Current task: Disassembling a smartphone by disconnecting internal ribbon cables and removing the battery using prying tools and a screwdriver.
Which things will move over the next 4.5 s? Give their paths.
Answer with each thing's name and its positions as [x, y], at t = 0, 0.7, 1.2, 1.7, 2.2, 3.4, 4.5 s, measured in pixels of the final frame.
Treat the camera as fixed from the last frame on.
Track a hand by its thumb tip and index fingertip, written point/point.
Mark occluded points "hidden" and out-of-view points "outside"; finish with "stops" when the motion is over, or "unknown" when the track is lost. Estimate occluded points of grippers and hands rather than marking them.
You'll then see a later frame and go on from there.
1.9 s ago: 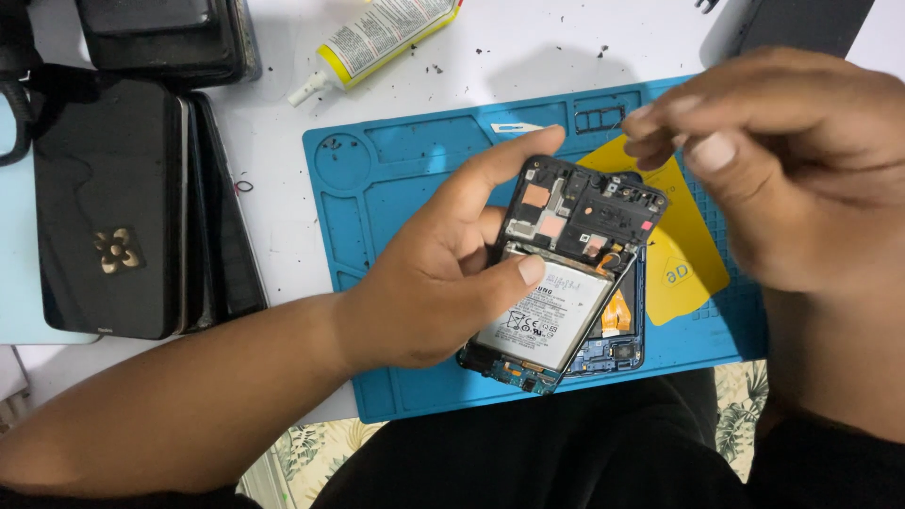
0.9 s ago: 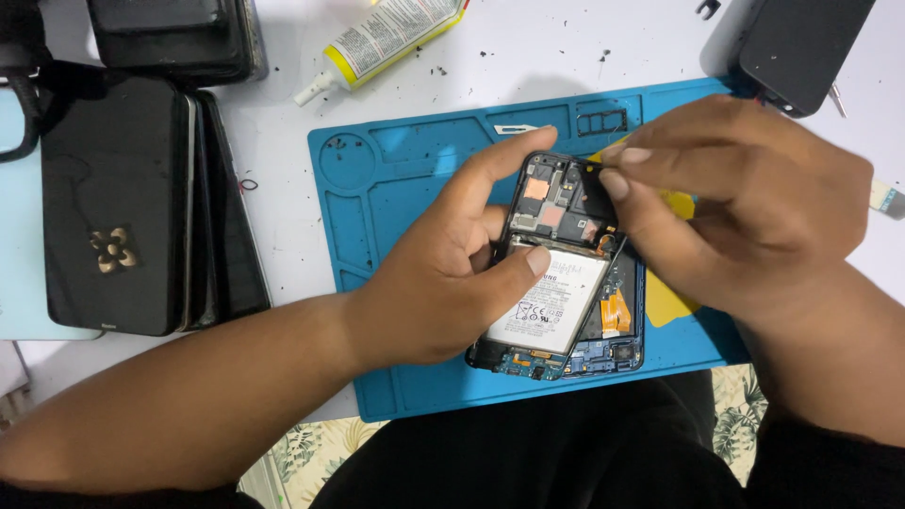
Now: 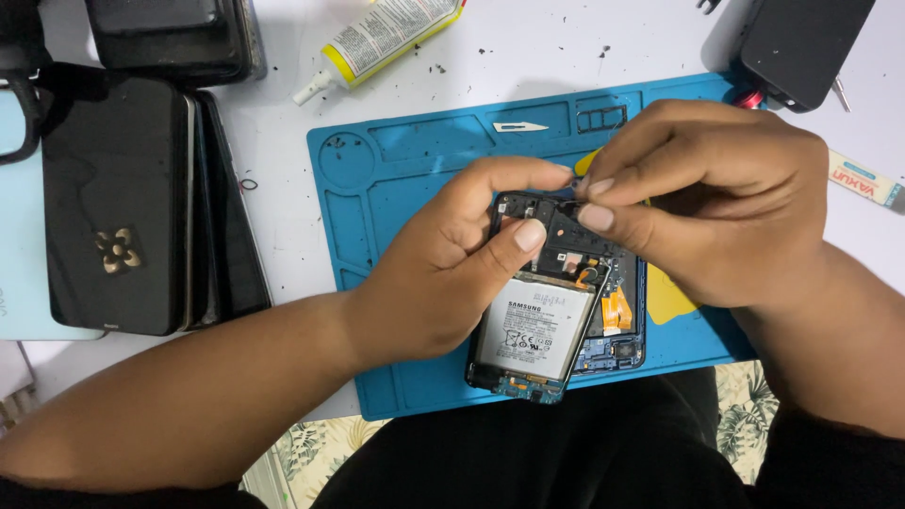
Samsung phone frame with white battery: [540, 297] [543, 304] [547, 306] [549, 304] [549, 297] [527, 277] [507, 266]
metal SIM ejector pin: hidden [577, 213] [579, 221] [588, 230] [609, 209] hidden hidden
left hand: [535, 232]/[563, 179] [536, 239]/[551, 219] [537, 244]/[549, 229] [538, 252]/[544, 249] [537, 241]/[543, 238] [523, 207]/[527, 190] [494, 186]/[500, 161]
right hand: [581, 215]/[600, 201] [589, 230]/[609, 208] [596, 238]/[617, 216] [604, 242]/[626, 228] [659, 195]/[637, 204] [566, 217]/[575, 195] [644, 180]/[627, 155]

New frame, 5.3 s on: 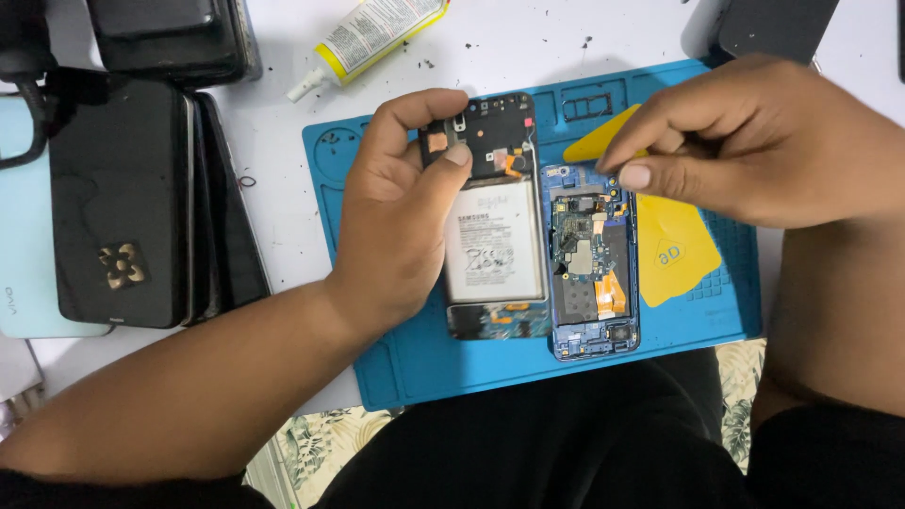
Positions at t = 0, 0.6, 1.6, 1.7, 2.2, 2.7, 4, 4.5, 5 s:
Samsung phone frame with white battery: [488, 221] [498, 171] [486, 153] [490, 161] [509, 175] [501, 201] [447, 125] [570, 171] [579, 263]
left hand: [463, 149]/[461, 107] [459, 155]/[420, 59] [456, 129]/[484, 90] [462, 134]/[488, 92] [483, 155]/[508, 97] [501, 201]/[502, 72] [366, 117]/[480, 42] [455, 143]/[488, 132] [558, 301]/[574, 168]
right hand: [640, 186]/[609, 172] [610, 224]/[588, 215] [607, 290]/[610, 292] [639, 188]/[611, 194] [658, 91]/[640, 62] [660, 112]/[692, 74] [595, 226]/[593, 211] [676, 133]/[648, 119] [631, 197]/[593, 175]

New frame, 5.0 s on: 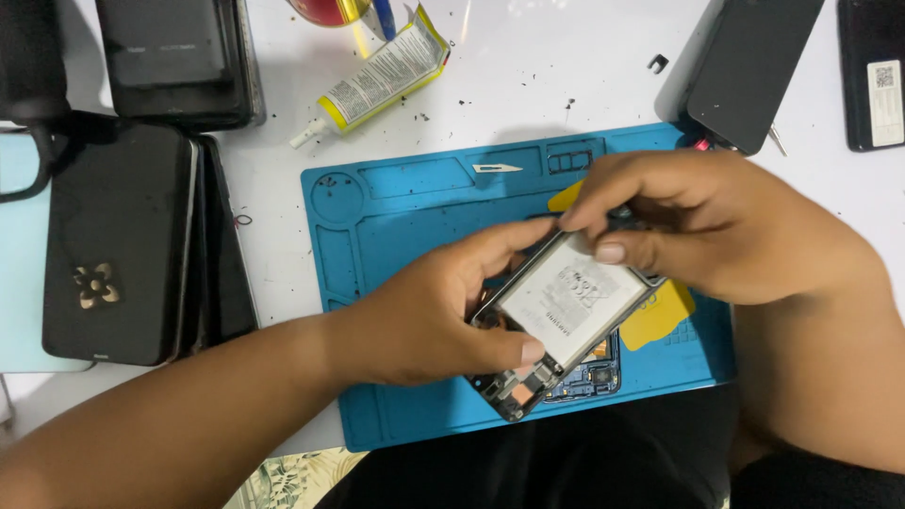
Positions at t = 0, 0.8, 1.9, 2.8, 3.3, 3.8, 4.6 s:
Samsung phone frame with white battery: [559, 311] [532, 223] [503, 191] [497, 197] [496, 203] [492, 194] [472, 176]
small part with orange flex cable: [501, 161] [501, 161] [501, 161] [501, 161] [520, 222] [535, 270] [616, 282]
left hand: [538, 349]/[555, 221] [502, 262]/[512, 190] [489, 239]/[482, 164] [480, 246]/[480, 172] [488, 246]/[486, 170] [482, 236]/[478, 170] [460, 225]/[448, 151]
right hand: [606, 251]/[572, 230] [650, 182]/[706, 143] [541, 264]/[553, 257] [526, 268]/[523, 292] [513, 261]/[496, 270] [550, 259]/[519, 233] [623, 292]/[616, 308]

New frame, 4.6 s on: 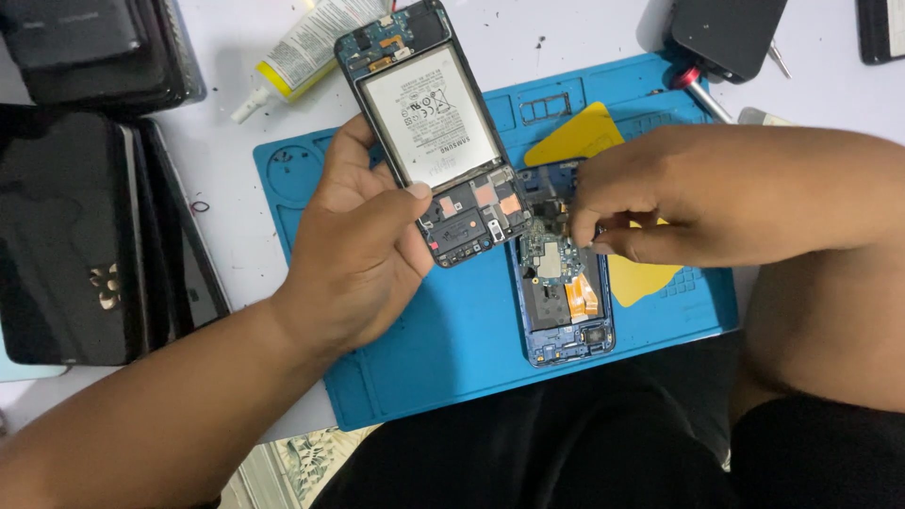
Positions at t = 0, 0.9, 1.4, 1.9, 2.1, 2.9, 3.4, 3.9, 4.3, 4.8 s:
Samsung phone frame with white battery: [431, 134] [469, 165] [510, 212] [515, 221] [515, 221] [527, 243] [528, 239] [526, 247] [524, 261] [523, 264]
left hand: [422, 190]/[403, 109] [457, 217]/[442, 140] [486, 242]/[493, 179] [493, 249]/[508, 184] [493, 250]/[514, 183] [507, 276]/[532, 210] [503, 267]/[526, 203] [496, 270]/[529, 204] [488, 246]/[517, 234] [492, 247]/[516, 243]
right hand: [609, 248]/[603, 266] [631, 178]/[578, 153] [632, 86]/[620, 88] [604, 132]/[567, 119] [599, 147]/[553, 128] [611, 195]/[564, 164] [625, 173]/[588, 143] [640, 68]/[626, 62] [599, 132]/[605, 102] [575, 132]/[584, 109]

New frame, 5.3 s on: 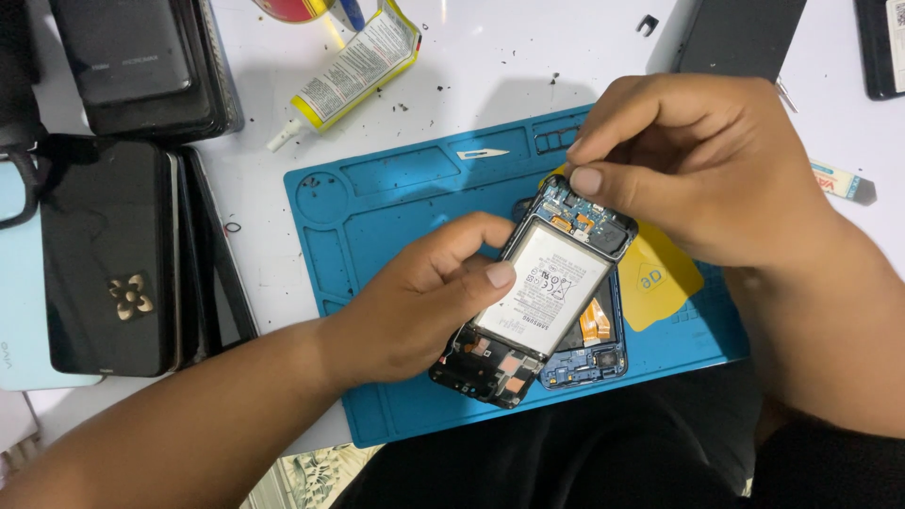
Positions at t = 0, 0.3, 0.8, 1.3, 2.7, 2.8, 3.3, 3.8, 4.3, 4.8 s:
Samsung phone frame with white battery: [537, 291] [538, 301] [535, 310] [537, 309] [519, 254] [520, 254] [520, 255] [515, 253] [517, 246] [483, 207]
small teal charging circuit board: [578, 211] [578, 211] [578, 211] [578, 211] [578, 211] [541, 161] [541, 162] [545, 168] [568, 121] [607, 343]
left hand: [510, 271]/[536, 267] [514, 277]/[540, 275] [517, 279]/[540, 283] [516, 280]/[542, 281] [490, 235]/[517, 214] [491, 235]/[519, 216] [493, 236]/[519, 215] [492, 236]/[518, 212] [486, 229]/[513, 208] [440, 194]/[461, 169]
right hand: [571, 179]/[575, 159] [580, 190]/[580, 176] [592, 209]/[581, 194] [594, 206]/[579, 191] [588, 154]/[563, 152] [585, 154]/[564, 154] [572, 176]/[573, 170] [566, 200]/[571, 193] [592, 138]/[607, 132] [627, 324]/[634, 336]

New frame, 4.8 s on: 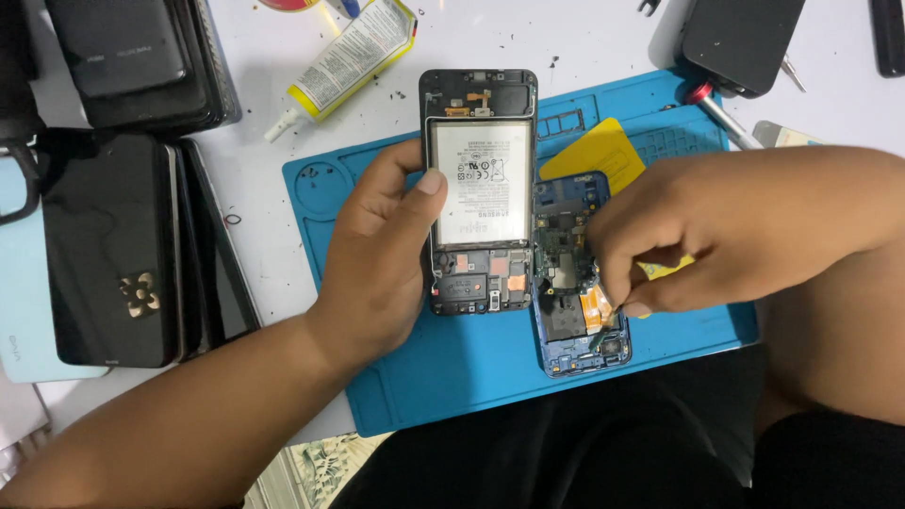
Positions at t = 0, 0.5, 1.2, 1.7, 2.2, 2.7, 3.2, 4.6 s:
Samsung phone frame with white battery: [479, 192] [483, 192] [503, 204] [506, 206] [525, 217] [506, 226] [497, 233] [505, 287]
small teal charging circuit board: [607, 328] [582, 301] stops
silver screwdriver with red cap: [727, 122] [727, 122] hidden hidden hidden hidden [747, 143] [718, 111]
metal SIM ejector pin: hidden hidden [622, 166] [612, 163] [635, 197] [628, 185] [622, 173] [622, 173]
left hand: [436, 180]/[457, 155] [436, 183]/[463, 154] [456, 204]/[482, 172] [457, 207]/[482, 171] [464, 225]/[504, 185] [462, 200]/[476, 182] [476, 210]/[490, 179] [501, 257]/[524, 205]
right hand: [628, 310]/[634, 321] [617, 270]/[598, 278] [626, 138]/[599, 108] [606, 135]/[604, 116] [654, 164]/[637, 148] [623, 179]/[606, 151] [713, 81]/[735, 93] [675, 119]/[775, 51]

